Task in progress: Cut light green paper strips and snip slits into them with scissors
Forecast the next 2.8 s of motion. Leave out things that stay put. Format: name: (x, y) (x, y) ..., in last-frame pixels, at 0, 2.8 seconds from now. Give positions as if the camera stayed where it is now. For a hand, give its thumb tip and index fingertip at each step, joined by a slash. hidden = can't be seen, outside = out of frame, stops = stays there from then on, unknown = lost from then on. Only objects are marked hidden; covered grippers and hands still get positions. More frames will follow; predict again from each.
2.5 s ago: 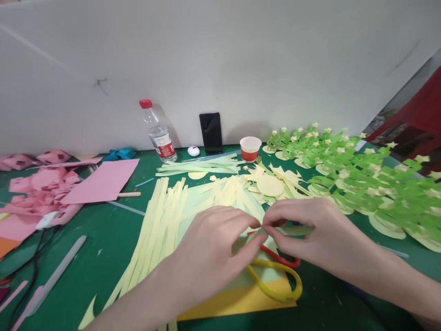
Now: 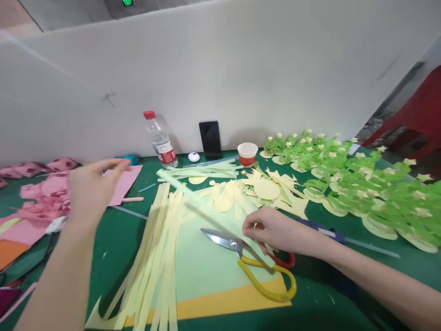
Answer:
light green paper strip: (216, 217) (202, 189)
scissors with red and yellow handles: (247, 253) (267, 235)
left hand: (142, 177)/(156, 179) (212, 189)/(214, 195)
right hand: (246, 233)/(253, 248) (255, 251)/(257, 297)

